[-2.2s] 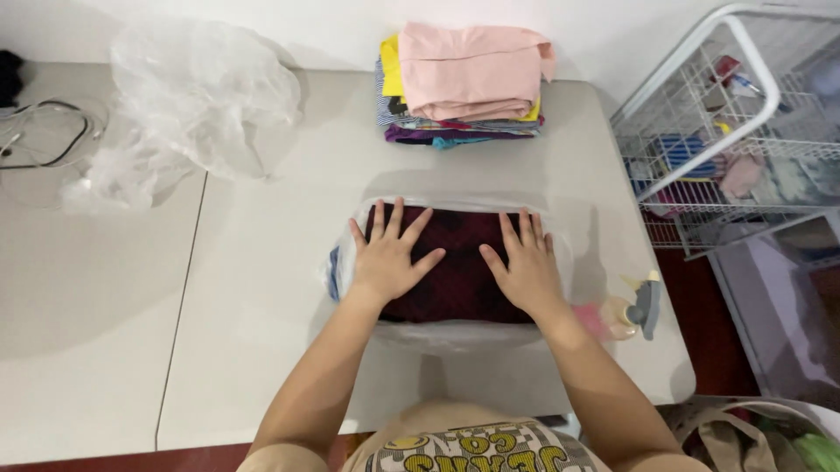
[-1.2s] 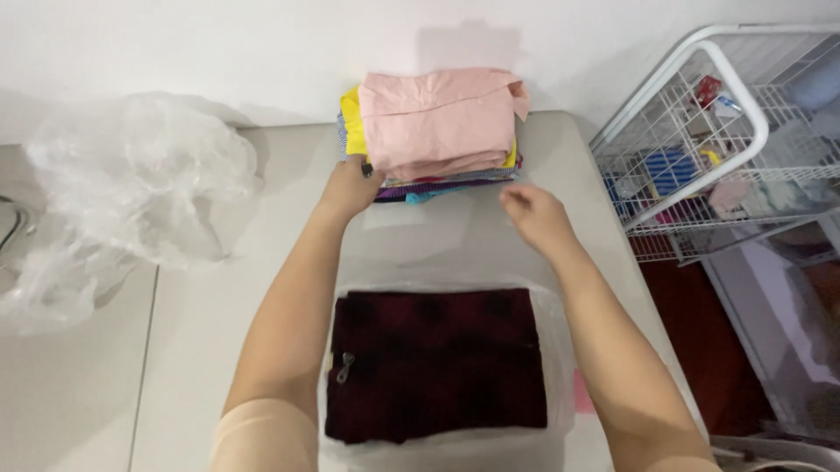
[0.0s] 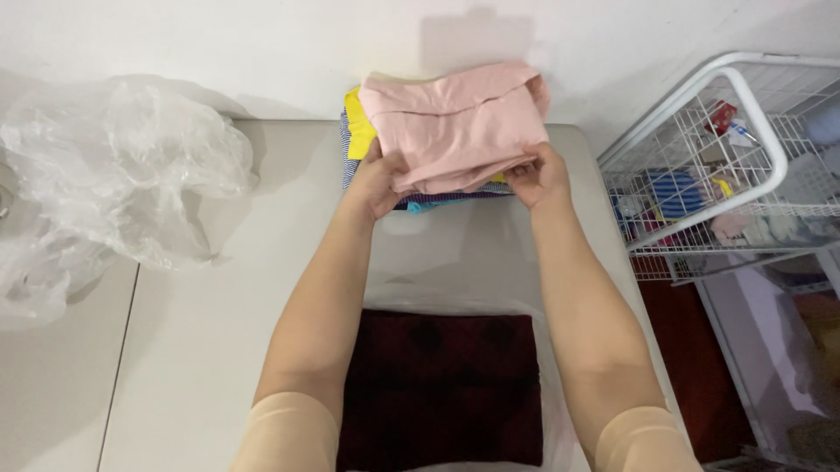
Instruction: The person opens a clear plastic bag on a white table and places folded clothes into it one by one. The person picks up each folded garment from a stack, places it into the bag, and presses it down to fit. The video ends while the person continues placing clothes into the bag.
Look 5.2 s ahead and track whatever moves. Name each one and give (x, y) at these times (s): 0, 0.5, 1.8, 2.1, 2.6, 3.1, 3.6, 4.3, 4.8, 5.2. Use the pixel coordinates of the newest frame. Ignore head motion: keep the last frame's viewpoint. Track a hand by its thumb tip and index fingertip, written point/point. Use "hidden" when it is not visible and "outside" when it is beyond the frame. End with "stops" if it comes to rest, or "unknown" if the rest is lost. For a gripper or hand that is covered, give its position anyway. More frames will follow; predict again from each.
folded pink garment: (457, 126) (480, 149) (463, 377) (461, 380) (455, 372) (459, 429) (459, 429) (459, 429) (466, 413) (471, 403)
clear plastic packing bag: (449, 305) (449, 305) (449, 305) (449, 305) (449, 305) (449, 305) (449, 305) (420, 409) (423, 440) (423, 438)
left hand: (403, 167)/(396, 133) (376, 169)/(371, 110) (354, 329)/(315, 299) (375, 314)/(337, 298) (360, 322)/(343, 313) (394, 329)/(378, 283) (442, 346)/(417, 302) (331, 284)/(329, 280) (334, 291)/(340, 274) (367, 327)/(324, 293)
right hand: (529, 143)/(531, 145) (590, 175)/(567, 123) (585, 313)/(605, 305) (538, 280)/(564, 261) (541, 275)/(533, 268) (504, 335)/(541, 290) (462, 355)/(478, 307) (359, 402)/(351, 341) (359, 404)/(350, 351) (360, 391)/(362, 334)

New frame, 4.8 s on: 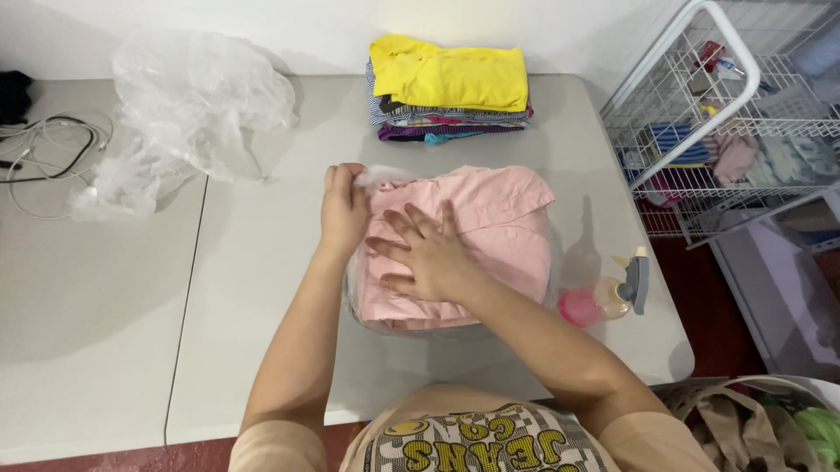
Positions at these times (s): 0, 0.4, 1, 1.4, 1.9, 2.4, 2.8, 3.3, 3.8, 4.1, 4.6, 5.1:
folded pink garment: (470, 241) (474, 240) (482, 239) (482, 239) (478, 242) (474, 249) (482, 262) (468, 245) stops
folded yellow shirt: (450, 76) (450, 76) (450, 76) (450, 76) (450, 76) (450, 76) (450, 76) (450, 76) (450, 76) (450, 76) (453, 104) (456, 82)
clear plastic packing bag: (440, 329) (441, 329) (448, 326) (465, 330) (465, 332) (464, 336) (466, 334) (466, 336) (465, 293) stops
left hand: (360, 189)/(365, 174) (388, 221)/(351, 196) (375, 242)/(335, 202) (496, 206)/(480, 160) (532, 193)/(509, 177) (522, 201)/(499, 193) (531, 214)/(512, 182) (503, 262)/(501, 206) (412, 228)/(399, 178) (443, 247)/(437, 189) (438, 167)/(422, 138) (451, 160)/(439, 132)
right hand: (384, 283)/(375, 243) (384, 277)/(384, 236) (398, 241)/(401, 212) (563, 177)/(563, 158) (543, 217)/(540, 218) (543, 176)/(544, 173) (543, 214)/(561, 196) (540, 198)/(558, 158) (499, 273)/(493, 214) (529, 151)/(521, 131) (524, 121)/(531, 116) (531, 65)/(533, 67)

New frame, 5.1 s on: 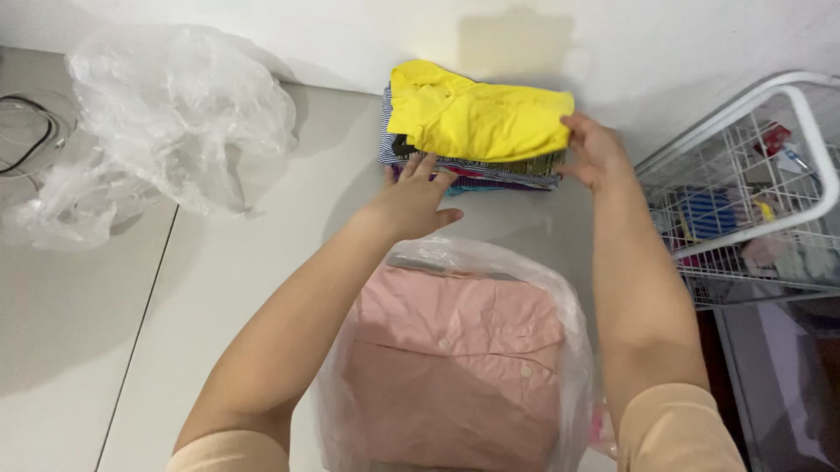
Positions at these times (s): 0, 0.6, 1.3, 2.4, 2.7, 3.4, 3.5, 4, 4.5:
folded yellow shirt: (479, 118) (510, 110) (472, 250) (446, 312) (444, 320) (466, 315) (471, 320) (467, 357) (467, 349)
clear plastic packing bag: (453, 367) (453, 367) (453, 367) (453, 367) (431, 390) (424, 390) (427, 397) (443, 411) (443, 412)
left hand: (459, 216)/(452, 177) (519, 165)/(513, 133) (455, 209)/(450, 190) (336, 289)/(351, 250) (310, 275)/(314, 260) (342, 263)/(338, 208) (327, 270)/(334, 202) (357, 294)/(361, 228) (416, 316)/(393, 253)
right hand: (567, 117)/(568, 116) (646, 35)/(583, 7) (693, 296)/(649, 275) (556, 328)/(573, 296) (531, 319)/(551, 284) (356, 341)/(346, 274) (358, 342)/(347, 280) (385, 275)/(396, 232) (515, 263)/(530, 254)

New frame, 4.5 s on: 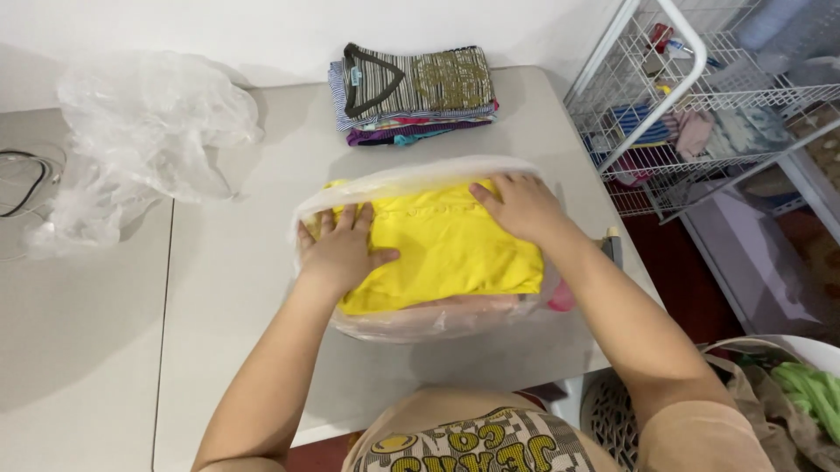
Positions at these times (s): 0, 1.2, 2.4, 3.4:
olive striped V-neck shirt: (417, 81) (417, 81) (415, 103) (420, 53)
clear plastic packing bag: (436, 324) (430, 331) (421, 223) (421, 223)
left hand: (396, 253)/(367, 209) (336, 224)/(337, 207) (353, 162)/(338, 136) (444, 125)/(443, 100)
right hand: (468, 187)/(485, 184) (479, 182)/(488, 188) (479, 126)/(486, 119) outside

